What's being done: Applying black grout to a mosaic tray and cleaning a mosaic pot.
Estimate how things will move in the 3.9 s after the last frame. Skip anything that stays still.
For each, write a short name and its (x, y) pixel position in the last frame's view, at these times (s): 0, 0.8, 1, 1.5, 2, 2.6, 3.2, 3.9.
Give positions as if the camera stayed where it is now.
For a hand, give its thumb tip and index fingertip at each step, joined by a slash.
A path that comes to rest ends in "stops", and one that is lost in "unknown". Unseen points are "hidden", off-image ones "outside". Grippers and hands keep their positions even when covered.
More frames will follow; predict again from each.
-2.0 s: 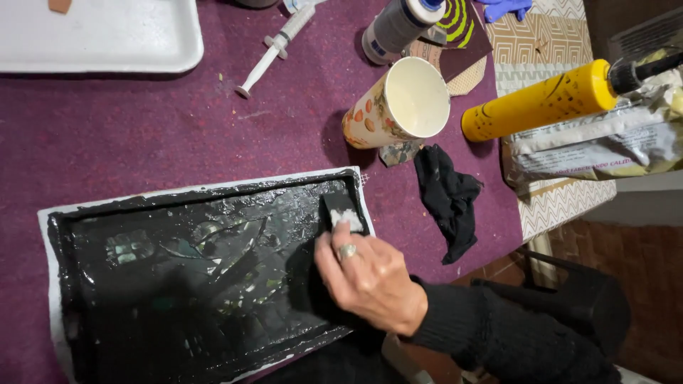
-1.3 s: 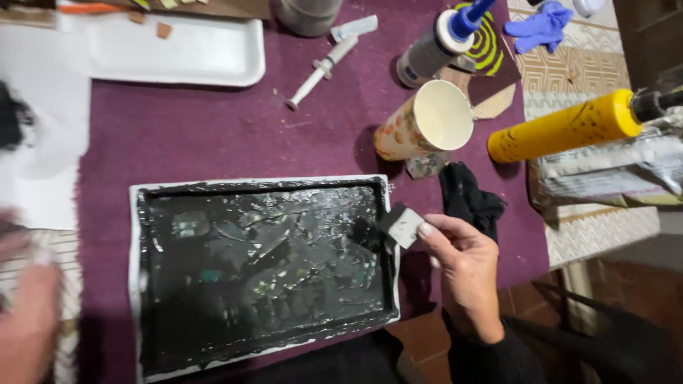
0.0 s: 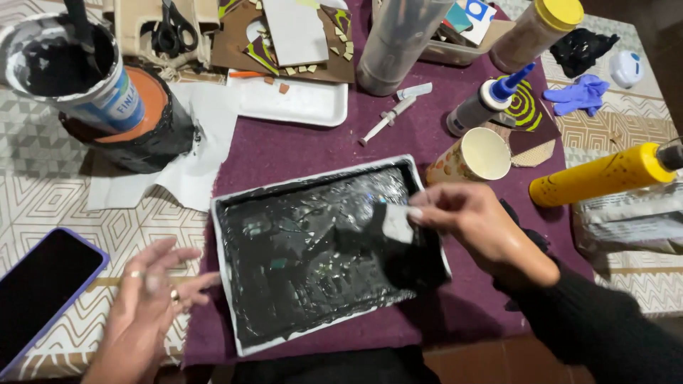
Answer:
rectangular mosaic tray coated in black grout: (329, 252) (326, 249) (337, 240) stops
small white grout spreader with blackened edge: (393, 221) (366, 188) (359, 192) (362, 180) (345, 174) (330, 153) (322, 151) (331, 160)
left hand: (167, 283)/(172, 242) (156, 331)/(193, 318) (225, 201)/(210, 161) (277, 141)/(285, 114) (271, 139)/(276, 112) stops
right hand: (417, 216)/(410, 212) (375, 188)/(376, 191) (363, 187)/(366, 193) (379, 184)/(365, 175) (364, 187)/(350, 172) (337, 168)/(326, 156) (332, 169)/(324, 156) (345, 179)/(332, 167)

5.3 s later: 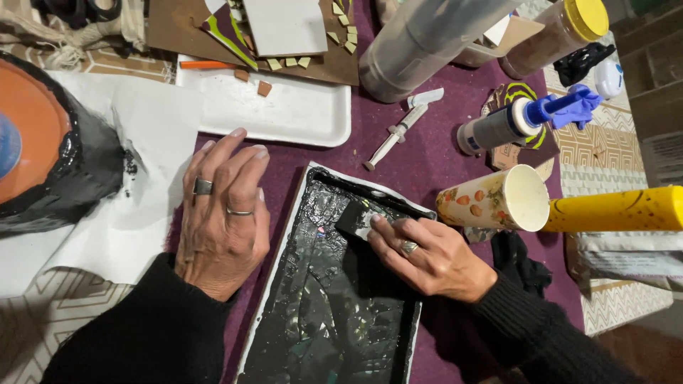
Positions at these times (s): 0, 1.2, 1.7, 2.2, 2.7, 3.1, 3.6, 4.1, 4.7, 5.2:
small white grout spreader with blackened edge: (357, 221) (373, 243) (373, 230) (361, 209) (347, 206) (341, 211) (354, 212) (353, 210) stops
right hand: (385, 238)/(370, 229) (382, 265)/(375, 254) (378, 251)/(372, 239) (368, 230)/(358, 211) (349, 230)/(339, 213) (350, 228)/(341, 212) (362, 229)/(353, 221) (357, 230)/(345, 223) (352, 231)/(342, 222) (351, 237)/(341, 223)

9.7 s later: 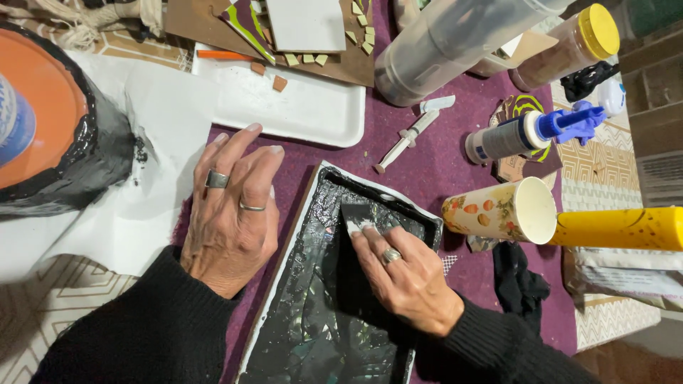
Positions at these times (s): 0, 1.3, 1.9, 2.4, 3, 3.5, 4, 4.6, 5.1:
right hand: (364, 247)/(355, 230) (372, 240)/(364, 225) (367, 231)/(358, 211) (370, 239)/(359, 219) (371, 219)/(362, 208) (374, 237)/(364, 219) (370, 226)/(357, 207) (371, 238)/(360, 219) (372, 236)/(358, 226)

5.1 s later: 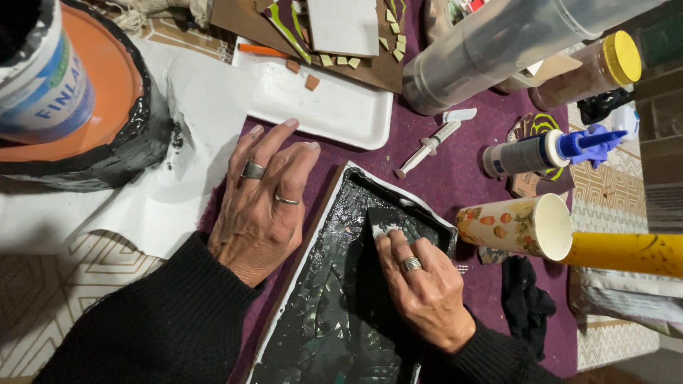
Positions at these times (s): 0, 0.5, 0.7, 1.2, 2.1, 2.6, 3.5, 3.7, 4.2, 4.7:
small white grout spreader with blackened edge: (384, 224) (382, 213) (380, 217) (389, 219) (390, 219) (381, 216) (378, 218) (378, 227) (373, 240) (378, 234)
right hand: (392, 242)/(381, 231) (388, 229)/(381, 215) (386, 239)/(380, 224) (399, 227)/(391, 213) (403, 226)/(395, 214) (390, 239)/(382, 221) (385, 241)/(377, 225) (387, 247)/(380, 233) (373, 262)/(366, 255) (384, 256)/(381, 244)

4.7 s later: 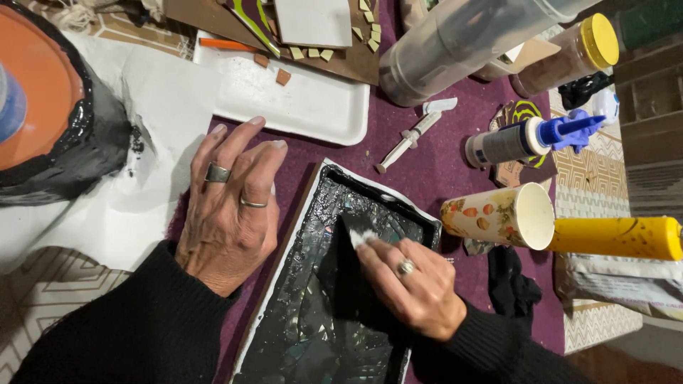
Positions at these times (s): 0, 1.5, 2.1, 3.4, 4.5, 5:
small white grout spreader with blackened edge: (359, 231) (359, 218) (357, 218) (358, 217) (379, 229) (394, 234)
right hand: (366, 254)/(362, 242) (355, 239)/(350, 229) (354, 243)/(348, 230) (355, 240)/(349, 223) (379, 254)/(374, 237) (394, 254)/(391, 239)

